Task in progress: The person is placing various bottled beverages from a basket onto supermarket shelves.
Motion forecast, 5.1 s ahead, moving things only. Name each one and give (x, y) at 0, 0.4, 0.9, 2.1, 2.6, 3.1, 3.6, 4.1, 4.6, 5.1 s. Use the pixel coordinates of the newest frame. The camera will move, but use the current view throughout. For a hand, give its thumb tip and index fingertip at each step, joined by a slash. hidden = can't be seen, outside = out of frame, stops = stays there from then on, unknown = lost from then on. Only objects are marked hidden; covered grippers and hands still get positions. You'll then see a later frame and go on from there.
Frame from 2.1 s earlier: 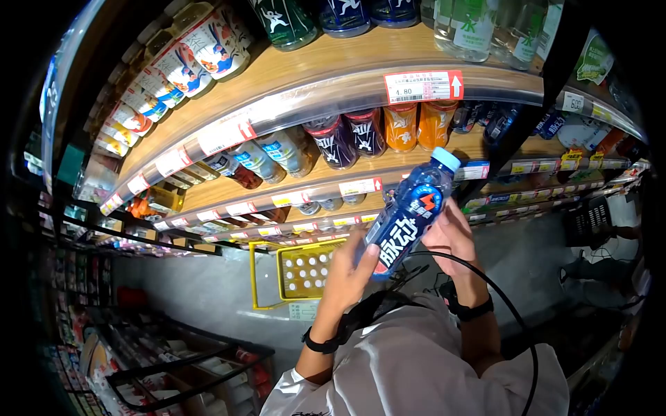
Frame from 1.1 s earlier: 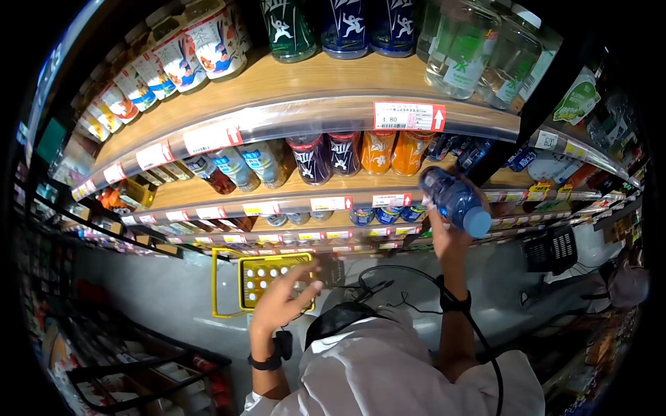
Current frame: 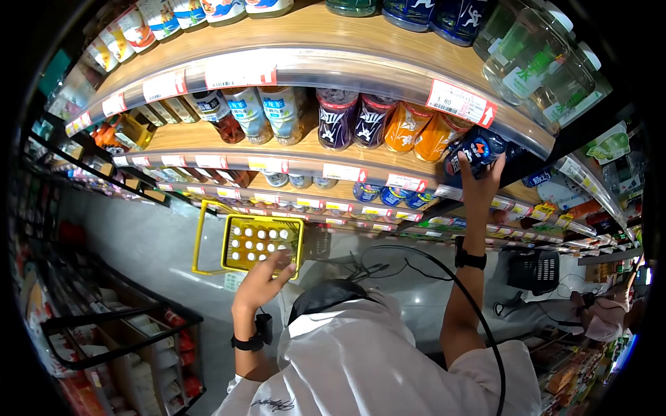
blue peach Mizone bottle with blue cap: (366, 191) (366, 191) (366, 191) (330, 233) (256, 305) (224, 323) (214, 322) (211, 324) (206, 325) (202, 325)
left hand: (294, 264)/(288, 250) (293, 265)/(292, 255) (288, 268)/(284, 255) (235, 271)/(235, 259) (215, 336)/(233, 289) (203, 346)/(211, 313) (196, 345)/(204, 315) (197, 350)/(204, 304) stops
right hand: (459, 154)/(497, 139) (427, 201)/(434, 194) (365, 184)/(370, 174) (332, 242)/(357, 216) (309, 267)/(316, 261) (267, 268)/(259, 274) (241, 280)/(246, 292) (232, 277)/(241, 289) (228, 275)/(241, 290) (225, 276)/(236, 294)

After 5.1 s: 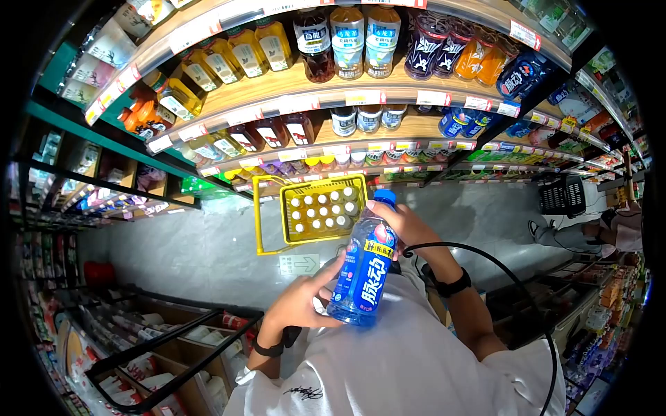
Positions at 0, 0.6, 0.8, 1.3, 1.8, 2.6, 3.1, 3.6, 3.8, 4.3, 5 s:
blue peach Mizone bottle with blue cap: (365, 261) (367, 256) (368, 255) (376, 233) (437, 136) (448, 103) (436, 116) (436, 110) stops
left hand: (337, 319)/(343, 250) (339, 315)/(344, 246) (336, 314)/(343, 246) (331, 295)/(340, 242) (352, 215)/(350, 195) (366, 189)/(353, 177) (371, 192)/(358, 183) (340, 210)/(329, 199) (302, 221)/(293, 210) (294, 212)/(289, 204) (351, 178)/(335, 136)
right hand: (370, 200)/(373, 226) (372, 199)/(376, 226) (370, 200)/(375, 225) (385, 192)/(382, 208) (429, 155)/(439, 143) (435, 134)/(444, 112) (440, 120)/(447, 113) (423, 125)/(430, 110) (395, 121)/(401, 108) (394, 117)/(398, 107) (418, 111)/(417, 105)

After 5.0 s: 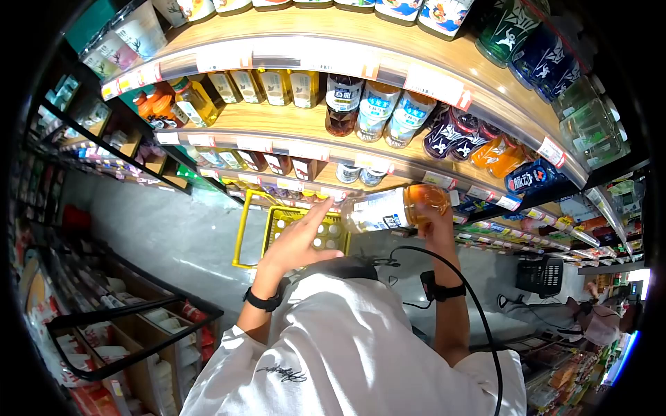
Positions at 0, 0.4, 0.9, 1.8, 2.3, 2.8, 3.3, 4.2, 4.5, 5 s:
amber jasmine oolong tea bottle: (395, 209) (379, 238) (375, 244) (375, 231) (396, 200) (395, 182) (395, 179) hidden hidden hidden
left hand: (337, 245)/(334, 201) (338, 280)/(354, 216) (337, 294)/(365, 244) (322, 256)/(351, 226) (296, 235)/(298, 215) (278, 240)/(275, 225) (277, 246)/(271, 225) (283, 246)/(275, 230) (284, 246)/(276, 231) (290, 248)/(283, 233)
right hand: (420, 198)/(421, 188) (419, 189)/(400, 197) (396, 194)/(380, 199) (400, 224)/(389, 196) (389, 215)/(401, 186) (391, 189)/(403, 174) (415, 166)/(412, 161) (373, 164)/(377, 157) (368, 175)/(373, 169) (366, 198)/(380, 173)

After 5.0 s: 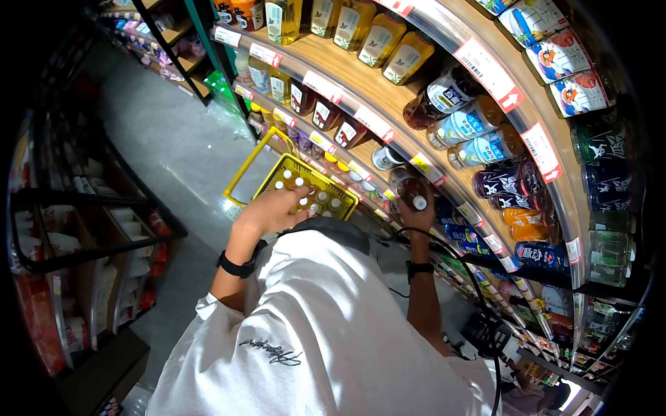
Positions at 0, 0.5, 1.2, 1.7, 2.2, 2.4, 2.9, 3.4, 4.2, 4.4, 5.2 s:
amber jasmine oolong tea bottle: (409, 188) (428, 223) (376, 244) (363, 256) (383, 254) (401, 235) (409, 203) (411, 181) (408, 175) stops
left hand: (311, 210)/(308, 190) (326, 219)/(328, 195) (327, 263)/(356, 225) (308, 295)/(334, 260) (318, 273)/(361, 230) (329, 241)/(371, 214) (309, 228)/(322, 193) (296, 216)/(298, 191) (296, 211)/(294, 188) (285, 209)/(285, 189) (293, 218)/(293, 200)
right hand: (397, 194)/(421, 179) (463, 237)/(459, 222) (457, 202)/(421, 207) (441, 212)/(399, 218) (425, 259)/(421, 216) (423, 249)/(435, 213) (395, 211)/(417, 193) (400, 183)/(420, 173) (412, 170)/(419, 168) (401, 164)/(404, 177) (379, 170)/(401, 163)

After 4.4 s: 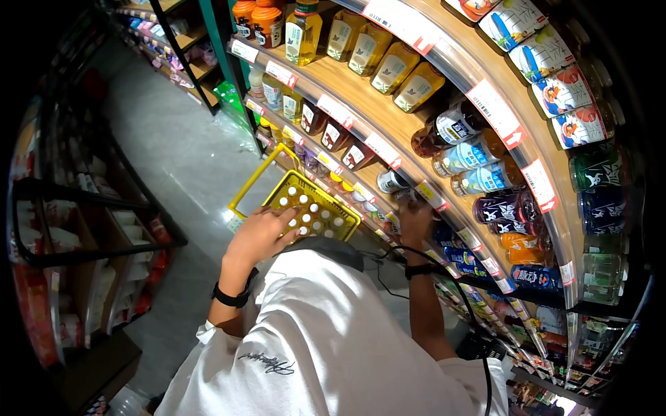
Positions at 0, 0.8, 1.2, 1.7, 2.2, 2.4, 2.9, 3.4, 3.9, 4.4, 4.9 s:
dark oolong tea bottle with white label: (391, 181) (395, 190) (392, 202) (371, 232) (369, 247) (366, 251) (366, 252) stops
left hand: (295, 229)/(295, 209) (302, 238)/(303, 220) (310, 240)/(311, 220) (334, 263)/(350, 207) (314, 289)/(350, 220) (312, 301)/(348, 231) (323, 305)/(352, 239) (319, 306)/(351, 241) (313, 305)/(348, 243) (315, 301)/(359, 236) (316, 299)/(361, 234)
right hand: (406, 189)/(407, 201) (385, 194)/(406, 187) (387, 211)/(404, 196) (434, 221)/(400, 222) (415, 239)/(393, 236) (412, 237)/(393, 235) (411, 235)/(393, 239) (413, 234)/(394, 241) (413, 235)/(394, 240) (417, 235)/(397, 237) (411, 236)/(397, 227)

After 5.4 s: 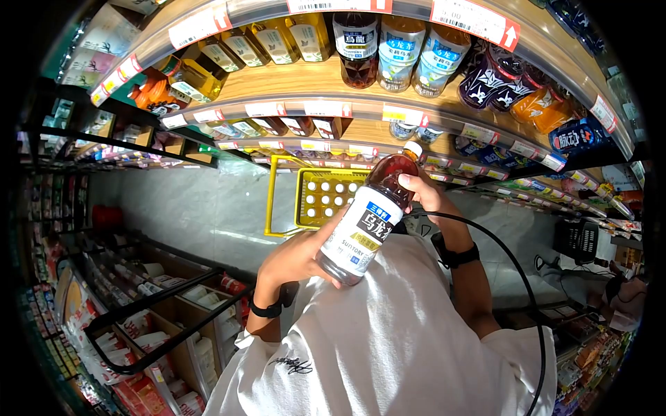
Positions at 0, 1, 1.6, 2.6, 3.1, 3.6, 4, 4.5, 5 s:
dark oolong tea bottle with white label: (367, 218) (374, 217) (378, 213) (385, 212) (377, 212) (371, 162) (372, 132) stops
left hand: (338, 285)/(345, 202) (336, 269)/(347, 203) (326, 249)/(345, 203) (338, 234)/(355, 193) (344, 226)/(359, 189) (327, 215)/(322, 192) (292, 222)/(285, 206) (309, 220)/(298, 205) (318, 234)/(308, 219)
right hand: (399, 174)/(384, 172) (437, 159)/(387, 158) (402, 231)/(388, 164) (395, 240)/(388, 174) (381, 239)/(377, 183) (369, 175)/(374, 140) (364, 140)/(379, 113) (365, 122)/(380, 105) (370, 127)/(384, 125)

